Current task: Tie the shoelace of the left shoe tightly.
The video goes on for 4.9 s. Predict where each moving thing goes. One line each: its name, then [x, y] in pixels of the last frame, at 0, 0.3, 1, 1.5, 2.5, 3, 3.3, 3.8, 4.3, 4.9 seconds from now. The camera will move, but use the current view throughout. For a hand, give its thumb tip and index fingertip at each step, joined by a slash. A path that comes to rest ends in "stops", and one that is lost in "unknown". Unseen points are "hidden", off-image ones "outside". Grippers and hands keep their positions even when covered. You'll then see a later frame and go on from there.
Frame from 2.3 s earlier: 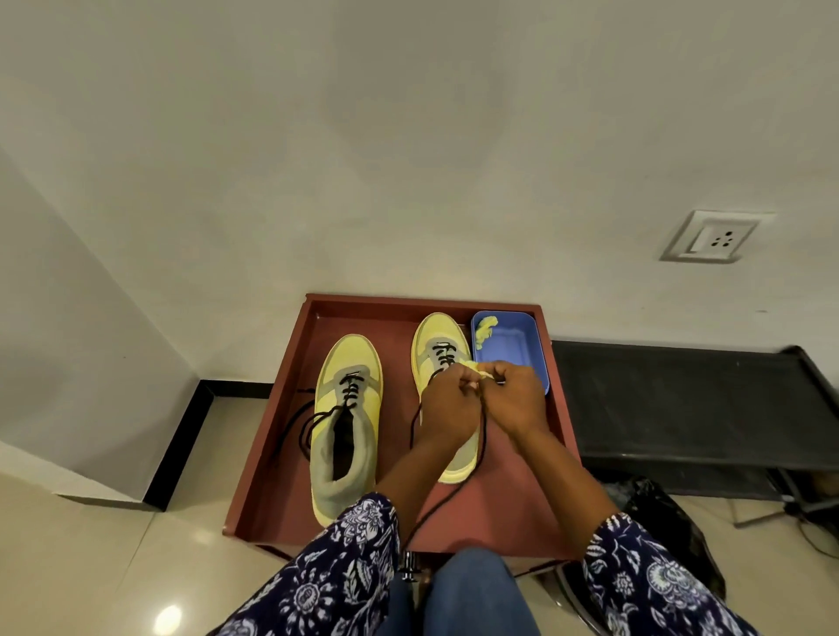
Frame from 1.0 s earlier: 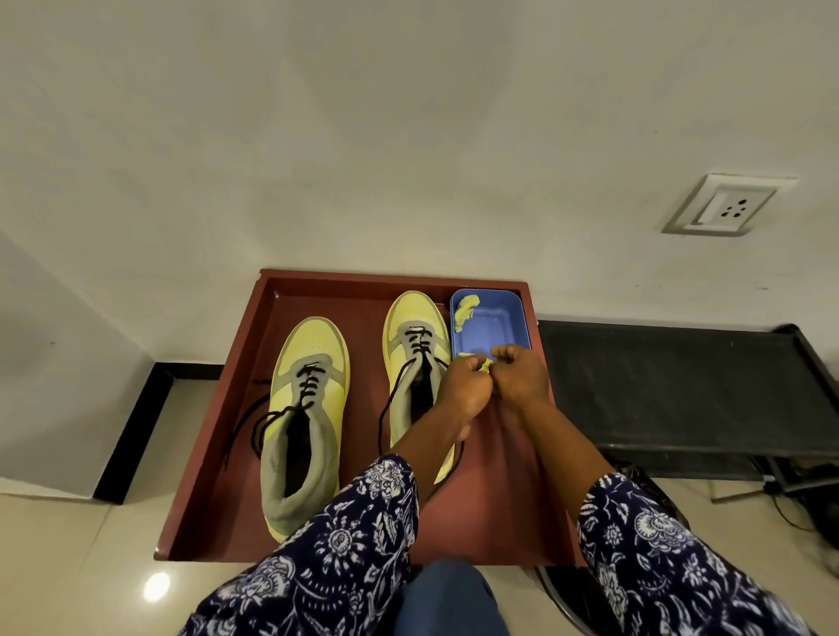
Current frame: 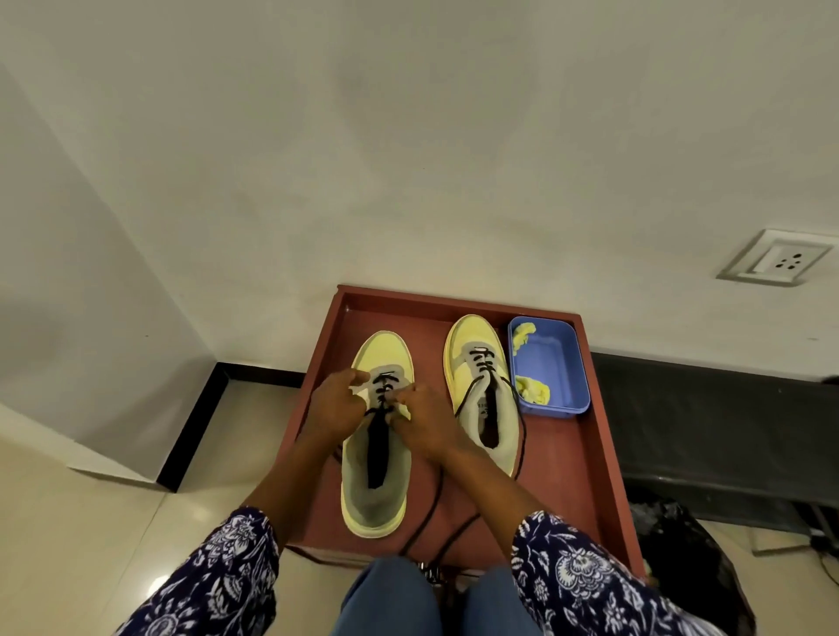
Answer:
yellow and grey sneaker: [378, 430] [377, 433] [391, 440] [395, 441] [397, 446] stops
black shoelace: [381, 399] [378, 406] [395, 398] [395, 397] [399, 396] [402, 393] [403, 393] [402, 390] [397, 379] [398, 373]
left hand: [361, 400]/[366, 378] [354, 418]/[363, 413] [382, 401]/[381, 397] [384, 404]/[391, 402] [399, 390]/[377, 398] [403, 375]/[365, 382] [408, 373]/[371, 380] [399, 359]/[372, 368] [367, 341]/[382, 338] [387, 336]/[385, 339]
right hand: [394, 410]/[386, 395] [388, 413]/[386, 413] [409, 400]/[407, 402] [409, 401]/[412, 407] [412, 398]/[416, 402] [416, 403]/[419, 400] [409, 398]/[411, 399] [417, 395]/[420, 397] [409, 385]/[413, 388] [397, 353]/[397, 369]

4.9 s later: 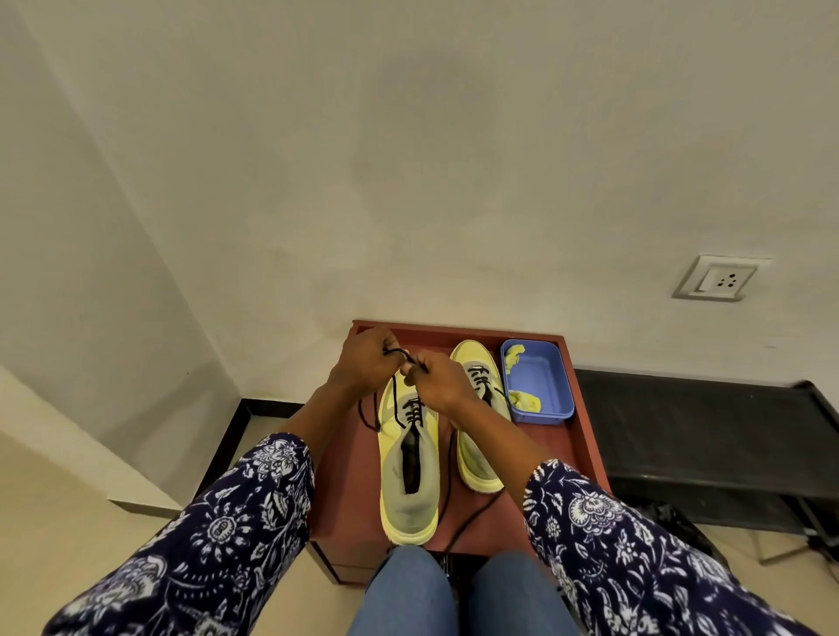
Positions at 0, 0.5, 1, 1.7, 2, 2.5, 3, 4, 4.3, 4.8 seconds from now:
black shoelace: [408, 380] [410, 366] [412, 341] [412, 313] [415, 297] [416, 281] [416, 277] [417, 281] [416, 281] [416, 273]
left hand: [398, 350]/[396, 352] [409, 323]/[404, 329] [405, 272]/[405, 298] [386, 224]/[392, 235] [390, 193]/[393, 199] [400, 110]/[396, 85] [402, 64]/[399, 68] [399, 64]/[404, 69] [396, 58]/[403, 62] [401, 58]/[412, 55]
right hand: [406, 363]/[407, 377] [416, 328]/[418, 351] [420, 287]/[417, 312] [420, 208]/[422, 239] [414, 168]/[424, 205] [431, 103]/[446, 145] [432, 77]/[437, 93] [428, 62]/[427, 90] [425, 63]/[421, 88] [425, 60]/[421, 76]

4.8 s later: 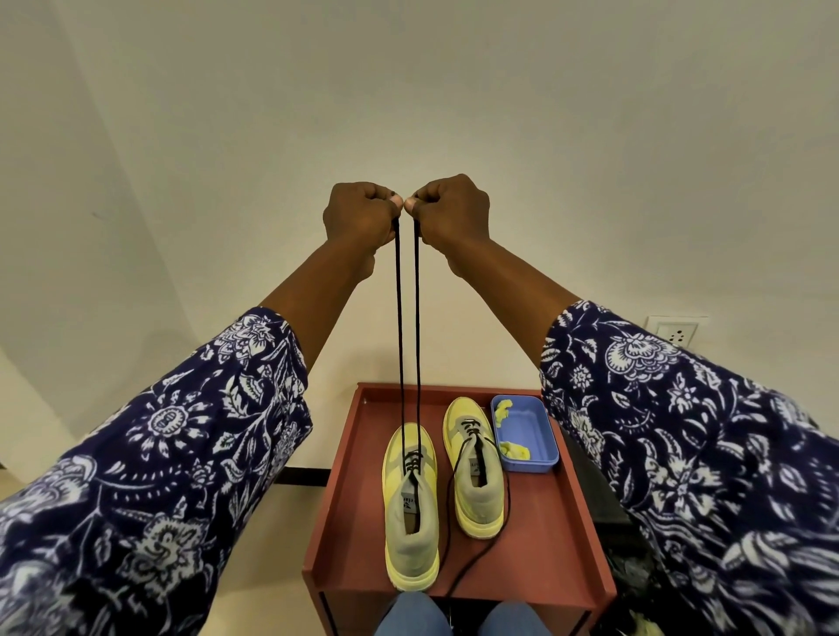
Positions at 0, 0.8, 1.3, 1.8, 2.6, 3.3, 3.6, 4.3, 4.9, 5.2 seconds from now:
black shoelace: [409, 337] [413, 361] [409, 463] [412, 469] [413, 460] [410, 446] [413, 450] [412, 457] stops
left hand: [394, 201]/[401, 202] [384, 234]/[383, 239] [338, 399]/[337, 403] [342, 499]/[336, 508] [404, 461]/[404, 465] [413, 462]/[418, 464] [411, 459]/[416, 464] [409, 473]/[409, 463] [402, 458]/[412, 454] [402, 454]/[414, 447]
right hand: [410, 201]/[408, 209] [421, 244]/[424, 259] [440, 391]/[444, 405] [464, 475]/[469, 473] [428, 454]/[429, 459] [416, 454]/[407, 451] [423, 466]/[411, 468] [419, 475]/[418, 485] [425, 466]/[417, 455] [421, 465]/[415, 450]

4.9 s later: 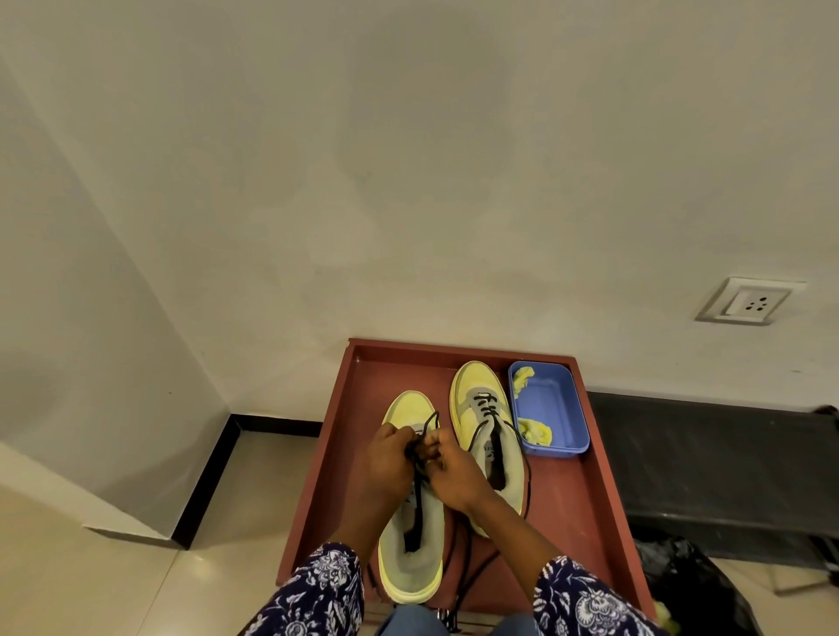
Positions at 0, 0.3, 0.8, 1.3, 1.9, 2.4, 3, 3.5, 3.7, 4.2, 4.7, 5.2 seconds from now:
left hand: [402, 448]/[415, 441] [402, 444]/[417, 433] [403, 462]/[412, 456] [409, 459]/[417, 456] [409, 461]/[414, 457] [411, 462]/[415, 459] [407, 462]/[411, 457] [407, 464]/[410, 462] [404, 465]/[407, 463] [404, 469]/[408, 467] stops
right hand: [431, 459]/[421, 446] [426, 457]/[418, 436] [430, 459]/[423, 437] [414, 455]/[416, 451] [419, 458]/[420, 478] [421, 453]/[437, 433] [424, 447]/[426, 444] [445, 421]/[438, 409] [458, 394]/[449, 401] [421, 448]/[424, 472] [427, 420]/[425, 424] [433, 361]/[426, 346]

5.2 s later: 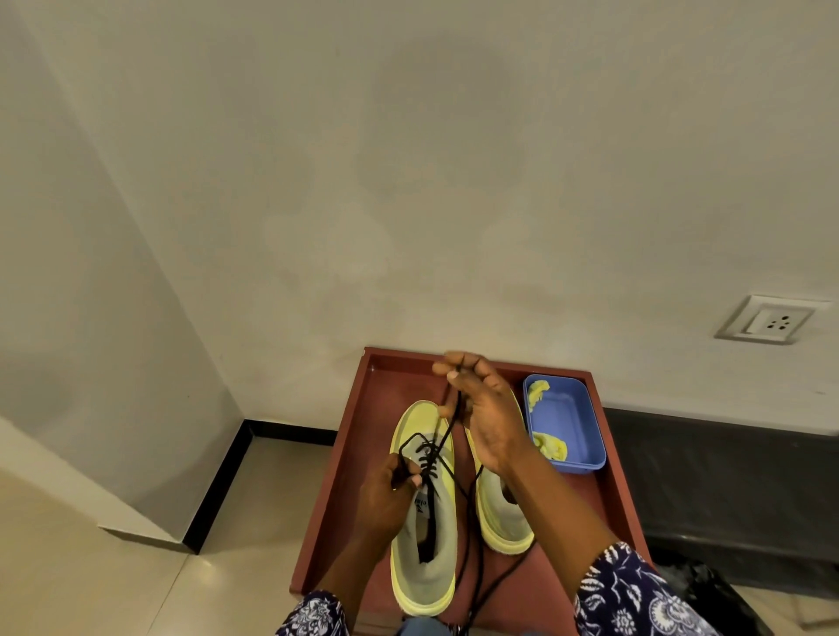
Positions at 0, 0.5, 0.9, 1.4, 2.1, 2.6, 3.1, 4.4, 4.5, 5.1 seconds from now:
black shoelace: [433, 449] [429, 458] [424, 458] [426, 459] [426, 466] [428, 465] [427, 466] [430, 459] stops
left hand: [415, 478]/[417, 478] [413, 475]/[417, 473] [414, 472]/[419, 470] [412, 465]/[417, 467] [403, 475]/[398, 491] [414, 467]/[418, 462] [406, 468]/[412, 466] [418, 449]/[422, 460] [417, 454]/[422, 454] [415, 459]/[410, 455]
right hand: [452, 371]/[446, 356] [467, 451]/[452, 460] [446, 477]/[435, 458] [460, 467]/[458, 455] [472, 480]/[470, 467] [446, 469]/[441, 460] [453, 463]/[448, 456] [435, 456]/[428, 464] [433, 456]/[427, 459] [433, 463]/[431, 448]

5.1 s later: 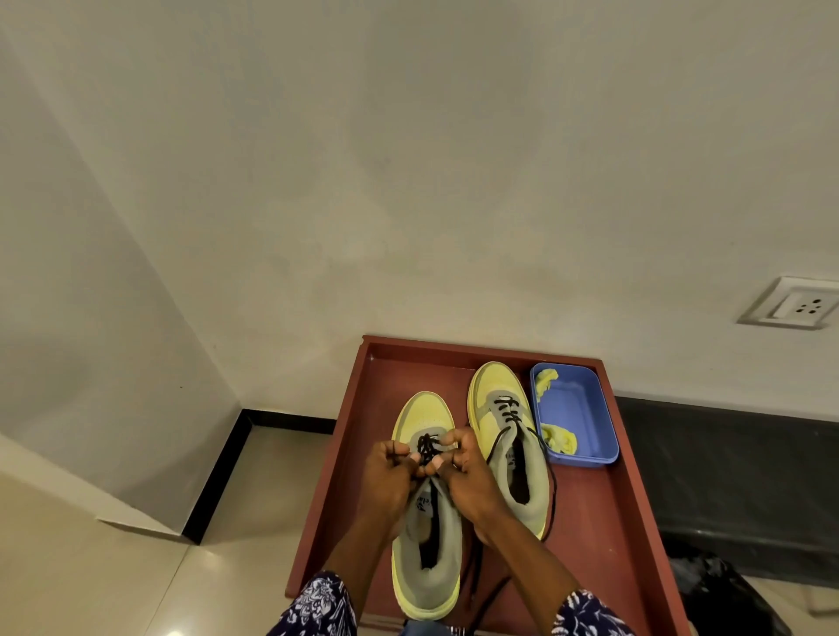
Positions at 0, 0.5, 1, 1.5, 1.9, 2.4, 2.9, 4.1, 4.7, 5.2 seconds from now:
left hand: [416, 456]/[412, 452] [424, 459]/[433, 456] [423, 442]/[425, 458] [428, 447]/[435, 459] [432, 460]/[432, 447] [429, 460]/[427, 454] [427, 461]/[424, 460] [417, 461]/[409, 450] [411, 467]/[413, 469] [400, 468]/[405, 470]
right hand: [436, 460]/[434, 444] [429, 459]/[429, 447] [428, 466]/[431, 463] [433, 466]/[434, 460] [439, 461]/[438, 456] [439, 457]/[437, 454] [435, 458]/[435, 456] [436, 462]/[440, 465] [456, 463]/[455, 466] [460, 471]/[456, 467]

